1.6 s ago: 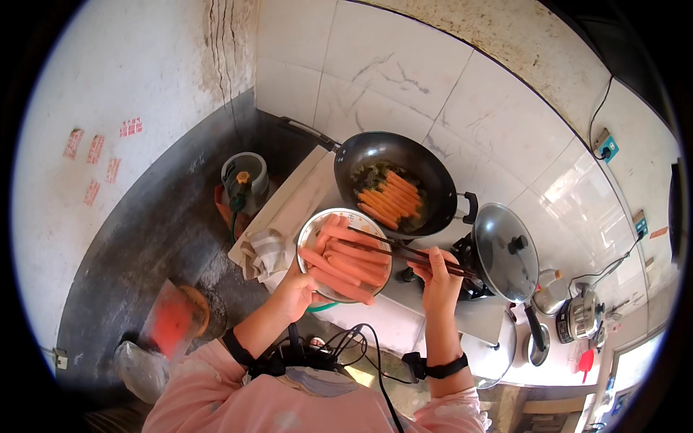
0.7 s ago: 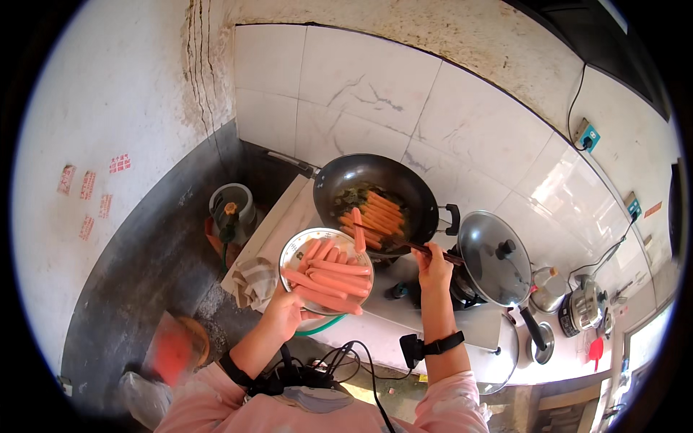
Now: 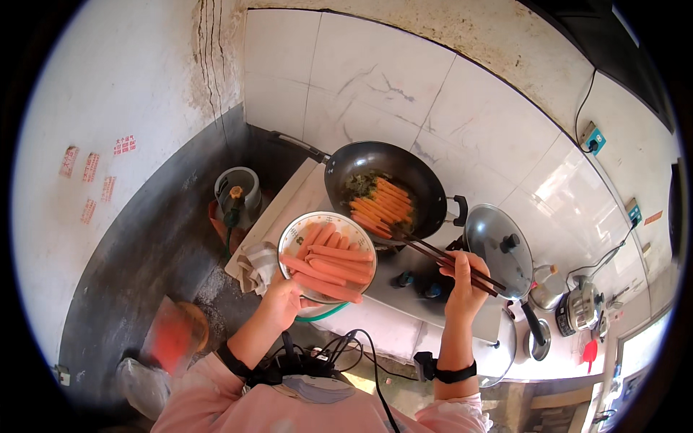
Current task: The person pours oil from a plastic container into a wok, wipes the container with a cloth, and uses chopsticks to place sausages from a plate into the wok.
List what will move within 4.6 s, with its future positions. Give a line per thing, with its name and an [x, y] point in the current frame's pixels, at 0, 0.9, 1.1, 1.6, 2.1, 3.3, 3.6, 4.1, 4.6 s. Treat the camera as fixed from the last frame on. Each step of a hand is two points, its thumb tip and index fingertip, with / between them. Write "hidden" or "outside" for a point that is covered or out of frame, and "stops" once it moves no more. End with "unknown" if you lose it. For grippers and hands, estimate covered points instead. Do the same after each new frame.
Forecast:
white patterned plate: [327, 258] [323, 254] [328, 255] [337, 256] [349, 256] [326, 260] [309, 265] [306, 270] [309, 261]
pair of dark chopsticks: [449, 262] [427, 293] [411, 278] [406, 261] [419, 256] [448, 290] [457, 277] [423, 244] [404, 288]
pink sausage: [341, 253] [341, 253] [338, 243] [345, 234] [360, 216] [367, 227] stops
left hand: [296, 291]/[300, 258] [301, 285]/[310, 258] [305, 285]/[310, 255] [309, 286]/[311, 252] [320, 283]/[324, 251] [301, 292]/[308, 257] [278, 298]/[285, 262] [276, 305]/[281, 269] [287, 298]/[287, 261]
right hand: [463, 251]/[455, 252] [450, 300]/[445, 297] [424, 278]/[421, 278] [436, 263]/[424, 263] [437, 252]/[428, 254] [475, 302]/[467, 293] [477, 277]/[469, 273] [428, 242]/[428, 241] [418, 299]/[421, 288]

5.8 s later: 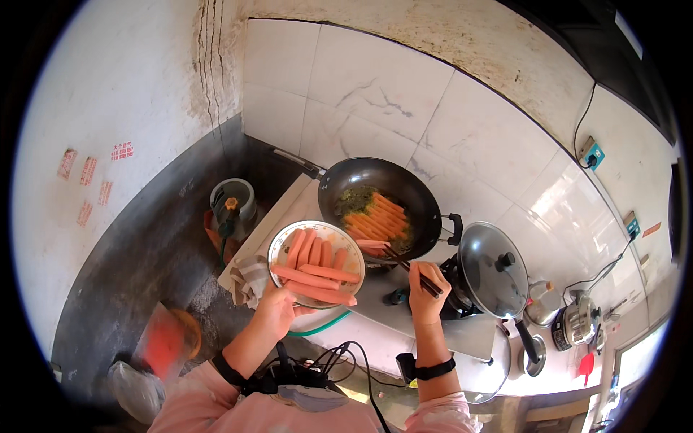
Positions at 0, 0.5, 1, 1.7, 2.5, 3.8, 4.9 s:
pair of dark chopsticks: [413, 271] [422, 291] [410, 295] [406, 259] [382, 309] [433, 256] [416, 282]
pink sausage: [371, 244] [378, 213] stops
pink sausage: [329, 273] [329, 273] [338, 269] [370, 239] [366, 234] [366, 234] hidden
pink sausage: [305, 277] [305, 277] [305, 277] [305, 277] [305, 277] [407, 233] [406, 236]
right hand: [415, 264]/[418, 264] [445, 295]/[436, 291] [420, 295]/[415, 293] [408, 254]/[411, 257] [401, 310]/[395, 309] [459, 258]/[448, 260] [433, 287]/[426, 285]

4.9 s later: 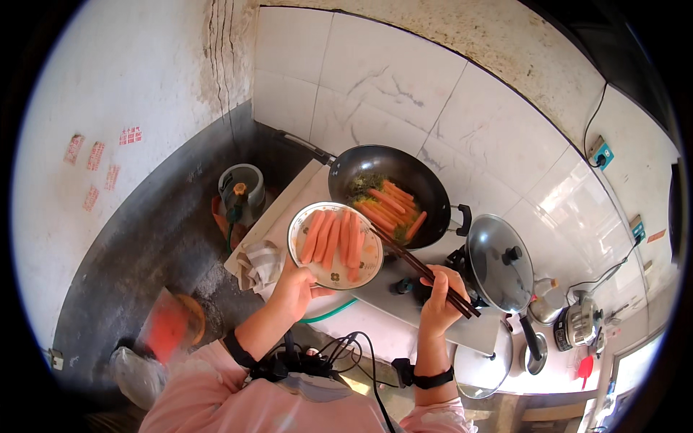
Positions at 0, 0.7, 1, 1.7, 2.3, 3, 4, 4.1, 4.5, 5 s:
pair of dark chopsticks: [424, 271] [387, 293] [382, 280] [425, 248] [373, 304] [417, 258] [396, 280] [399, 260] [422, 250] [382, 277]
pink sausage: [356, 257] [361, 237] [372, 220] [378, 218] [378, 218] hidden hidden hidden hidden hidden
pink sausage: [353, 240] [352, 239] [366, 219] [368, 218] [368, 218] hidden hidden hidden hidden hidden
pink sausage: [344, 237] [344, 237] [344, 237] [344, 237] [344, 237] [344, 237] [371, 222] [380, 220] hidden hidden
pink sausage: [330, 244] [330, 244] [330, 244] [330, 244] [330, 244] [383, 214] hidden hidden hidden hidden
pink sausage: [313, 237] [313, 237] [313, 237] [313, 237] [313, 237] [313, 237] [313, 237] [313, 237] [313, 237] [353, 233]
left hand: [313, 276]/[314, 244] [314, 284]/[316, 249] [317, 282]/[320, 249] [307, 279]/[316, 251] [311, 290]/[312, 254] [316, 284]/[314, 246] [311, 287]/[308, 246] [310, 286]/[308, 246] [309, 287]/[308, 246] [320, 281]/[318, 248]
right hand: [441, 276]/[434, 274] [384, 300]/[390, 294] [383, 292]/[386, 285] [429, 248]/[428, 245] [373, 306]/[379, 302] [411, 250]/[415, 246] [390, 282]/[393, 278] [398, 264]/[401, 260] [428, 249]/[426, 245] [377, 285]/[382, 279]

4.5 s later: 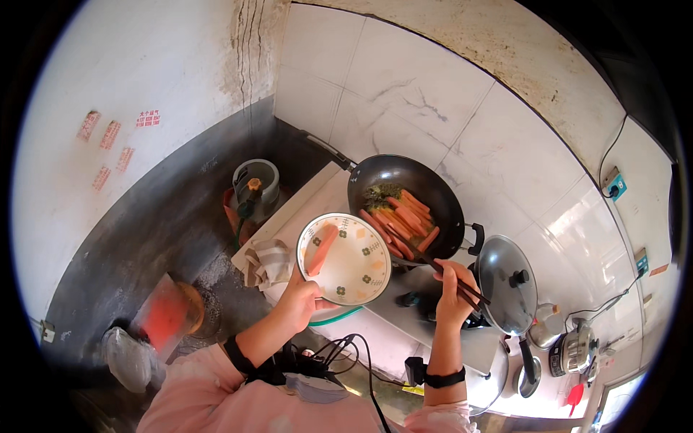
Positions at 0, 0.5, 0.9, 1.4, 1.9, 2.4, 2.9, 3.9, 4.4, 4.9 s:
white patterned plate: [343, 259] [354, 259] [354, 253] [348, 279] [426, 384] outside [529, 426] [546, 389] stops
pair of dark chopsticks: [436, 267] [396, 291] [432, 252] [464, 367] outside outside outside hidden outside outside
pink sausage: [322, 250] [371, 244] [406, 225] [399, 232] hidden hidden hidden hidden hidden hidden
left hand: [320, 293]/[323, 251] [332, 288]/[333, 254] [326, 285]/[324, 249] [310, 306]/[321, 269] [368, 381]/[383, 351] [460, 427]/[465, 418] [507, 425]/[509, 422] [515, 388]/[511, 388] [512, 388]/[503, 387] [529, 395]/[523, 392]
right hand: [442, 267]/[441, 263] [390, 298]/[396, 293] [430, 252]/[433, 250] [480, 370]/[473, 367] outside outside unknown

